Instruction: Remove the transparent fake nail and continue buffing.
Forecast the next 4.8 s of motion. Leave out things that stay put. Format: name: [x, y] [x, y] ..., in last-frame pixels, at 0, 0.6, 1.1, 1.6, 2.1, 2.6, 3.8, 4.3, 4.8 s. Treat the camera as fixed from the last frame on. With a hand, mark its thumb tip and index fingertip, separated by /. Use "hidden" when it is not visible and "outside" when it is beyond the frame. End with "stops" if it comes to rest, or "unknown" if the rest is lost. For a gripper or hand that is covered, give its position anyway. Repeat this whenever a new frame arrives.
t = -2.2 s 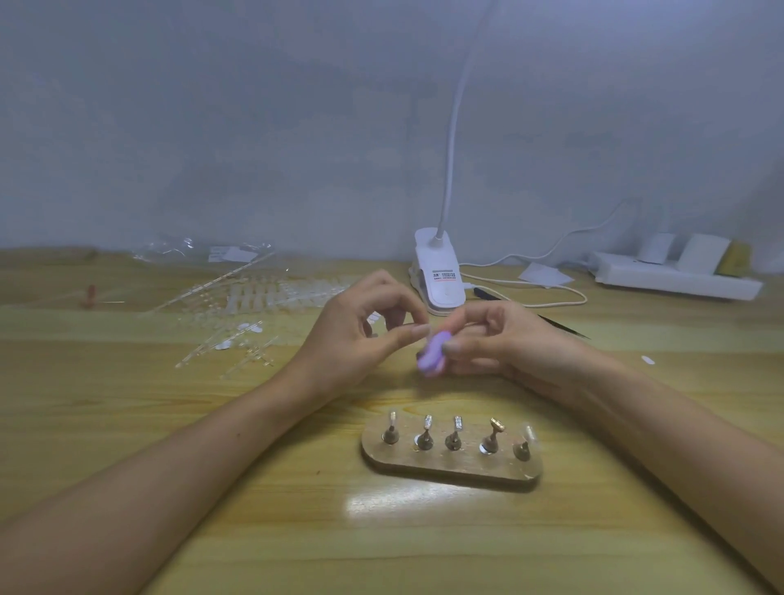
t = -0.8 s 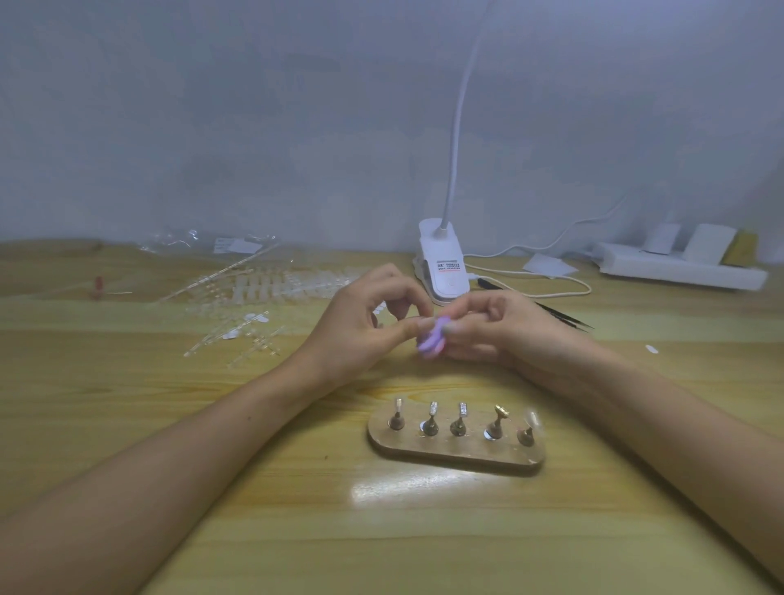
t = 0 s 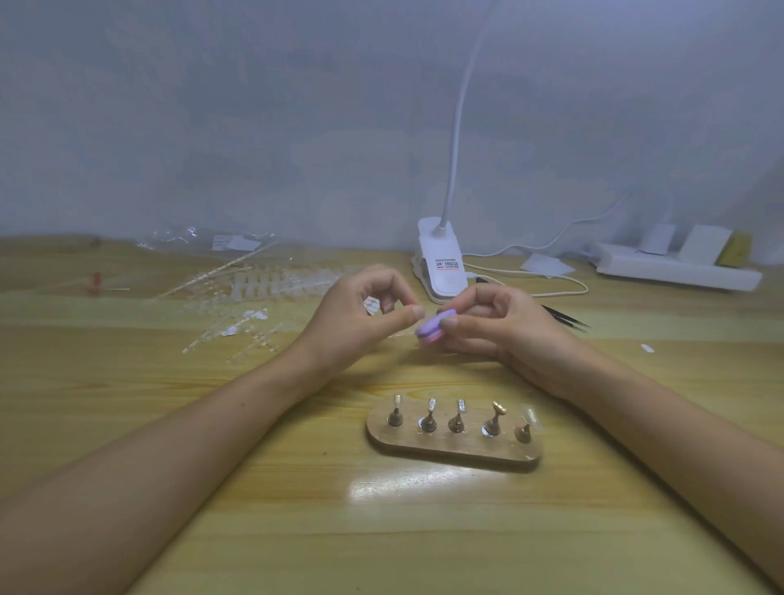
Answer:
right hand: [441, 323]/[443, 317] [440, 317]/[441, 313] [436, 324]/[439, 314] [443, 314]/[444, 305] [441, 318]/[441, 310] [440, 318]/[436, 312] [437, 320]/[442, 312] [451, 306]/[453, 302] [440, 319]/[440, 312]

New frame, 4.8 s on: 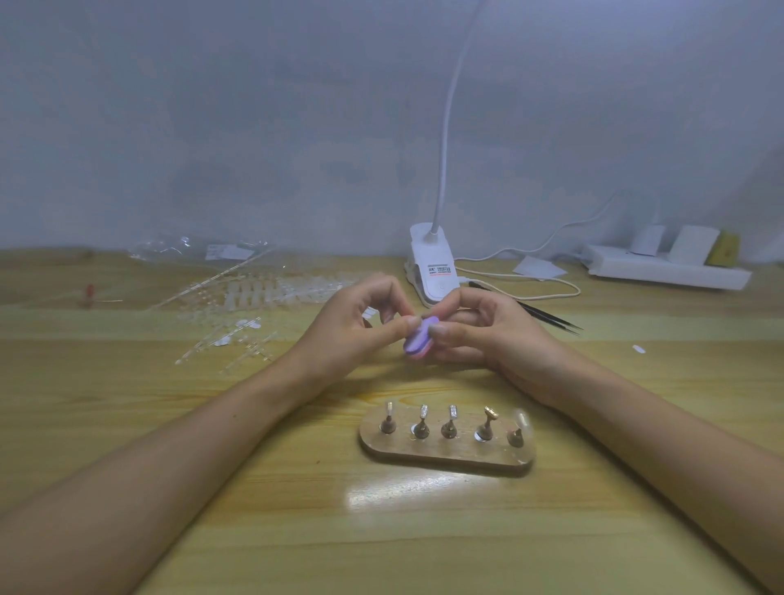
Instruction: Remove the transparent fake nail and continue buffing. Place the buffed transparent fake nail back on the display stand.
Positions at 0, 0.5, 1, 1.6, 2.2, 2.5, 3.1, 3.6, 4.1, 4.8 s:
purple and pink nail buffer: [421, 337] [424, 329] [428, 324] [460, 294] [462, 352] stops
transparent fake nail: [418, 320] [417, 319] [416, 317] [417, 313] [432, 302] [440, 294] [442, 386] [425, 406] [423, 410] [422, 414]
left hand: [419, 320]/[407, 327] [421, 318]/[408, 324] [419, 317]/[408, 324] [419, 312]/[408, 318] [435, 301]/[428, 312] [450, 288]/[441, 306] [441, 440]/[446, 353] [436, 426]/[427, 367] [434, 427]/[428, 355] [380, 328]/[386, 320]
right hand: [432, 325]/[432, 318] [429, 322]/[434, 317] [434, 320]/[437, 314] [469, 291]/[472, 286] [432, 314]/[434, 295] [435, 308]/[439, 281] [440, 403]/[444, 378] [414, 424]/[420, 402] [412, 425]/[418, 411] [472, 338]/[463, 334]

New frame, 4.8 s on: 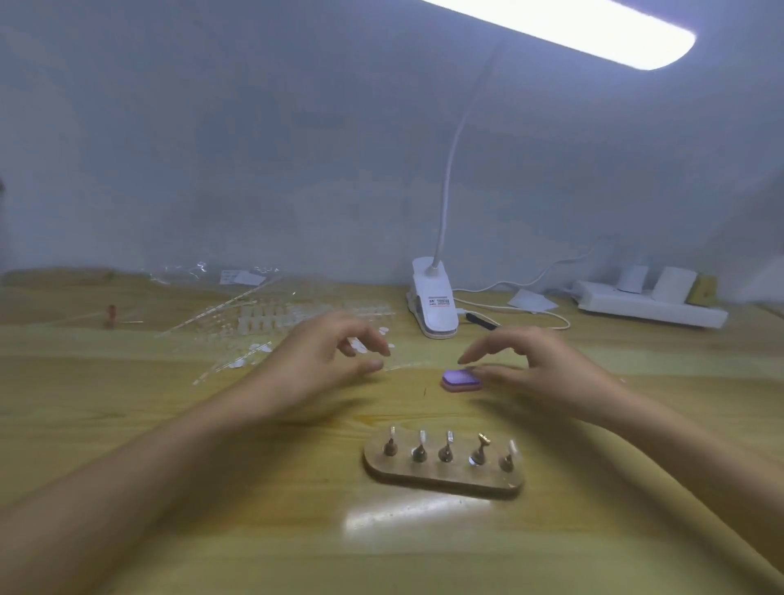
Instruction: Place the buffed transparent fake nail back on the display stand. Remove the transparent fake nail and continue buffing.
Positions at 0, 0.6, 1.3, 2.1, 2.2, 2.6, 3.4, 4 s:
purple and pink nail buffer: [462, 380] [462, 380] [462, 380] [462, 380] [462, 380] [462, 380] [431, 369] [446, 350]
transparent fake nail: [425, 364] [426, 364] [430, 362] [432, 347] [433, 337] [423, 335] [428, 341] [433, 346]
left hand: [385, 356]/[390, 349] [421, 358]/[420, 348] [433, 366]/[430, 354] [432, 341]/[427, 348] [433, 333]/[426, 345] [423, 332]/[407, 336] [436, 350]/[431, 353] [428, 342]/[427, 345]
right hand: [468, 367]/[460, 363] [430, 368]/[434, 363] [428, 368]/[441, 363] [436, 351]/[438, 344] [438, 351]/[436, 336] [448, 341]/[453, 344] [423, 364]/[440, 330] [446, 336]/[457, 319]

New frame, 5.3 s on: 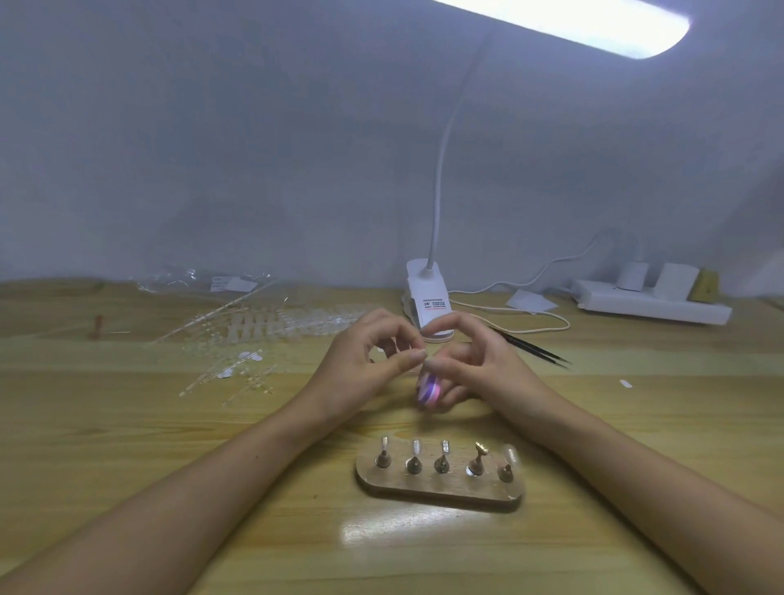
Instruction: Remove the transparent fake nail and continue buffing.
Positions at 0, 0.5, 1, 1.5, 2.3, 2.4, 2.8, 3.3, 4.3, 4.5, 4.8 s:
purple and pink nail buffer: [429, 388] [432, 382] [434, 381] [437, 376] [446, 354] [432, 385] [450, 359] [438, 371] [431, 352] [431, 353] [441, 340]
right hand: [426, 357]/[427, 331] [431, 349]/[433, 326] [431, 349]/[434, 326] [430, 346]/[430, 324] [444, 333]/[442, 317] [427, 348]/[424, 328] [443, 329]/[440, 323] [436, 347]/[421, 346] [433, 355]/[432, 340] [434, 355]/[434, 335] [441, 347]/[441, 331]

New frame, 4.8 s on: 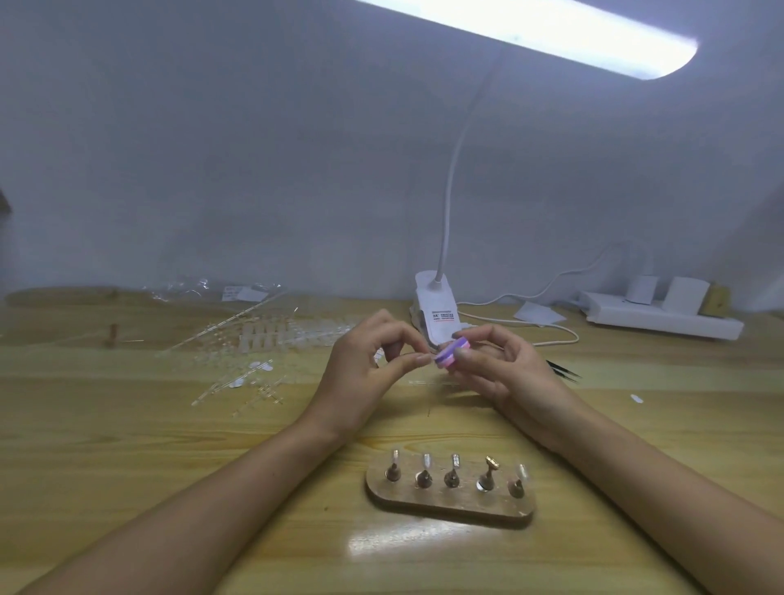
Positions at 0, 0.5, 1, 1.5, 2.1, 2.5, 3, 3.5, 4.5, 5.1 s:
purple and pink nail buffer: [451, 353] [444, 363] [435, 376] [431, 381] [436, 377] [441, 368] [431, 388] [433, 374] [430, 377] [430, 380]
right hand: [451, 360]/[450, 344] [445, 370]/[446, 353] [441, 371]/[442, 361] [435, 381]/[434, 366] [440, 378]/[434, 365] [442, 370]/[439, 359] [436, 379]/[428, 367] [439, 375]/[433, 362] [438, 379]/[443, 362] [440, 377]/[442, 362]

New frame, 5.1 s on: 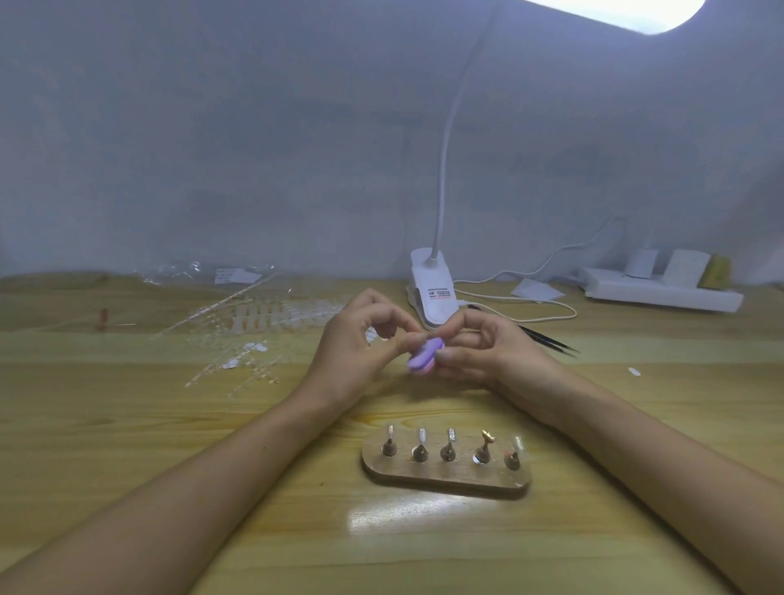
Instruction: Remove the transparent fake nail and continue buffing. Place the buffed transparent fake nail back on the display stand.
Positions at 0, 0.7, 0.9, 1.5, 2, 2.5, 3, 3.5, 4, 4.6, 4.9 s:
purple and pink nail buffer: [425, 356] [430, 351] [430, 350] [426, 358] [432, 346] [426, 359] [434, 348] [443, 372] stops
transparent fake nail: [428, 335] [425, 334] [424, 335] [425, 335] [424, 334] [426, 337] [425, 337] [427, 337] [427, 316] [436, 348] [437, 356]
left hand: [425, 337]/[421, 337] [426, 336]/[420, 336] [424, 335]/[419, 336] [423, 336]/[419, 336] [424, 336]/[419, 337] [423, 339]/[419, 339] [424, 338]/[420, 339] [433, 336]/[423, 341] [444, 307]/[431, 329] [447, 343]/[435, 363] [448, 338]/[455, 370]
right hand: [435, 353]/[438, 338] [438, 351]/[441, 338] [438, 351]/[441, 337] [437, 351]/[436, 338] [439, 349]/[438, 336] [436, 349]/[435, 340] [443, 343]/[441, 334] [463, 357]/[465, 334] [430, 326]/[429, 304] [432, 372]/[438, 346] [435, 380]/[452, 364]

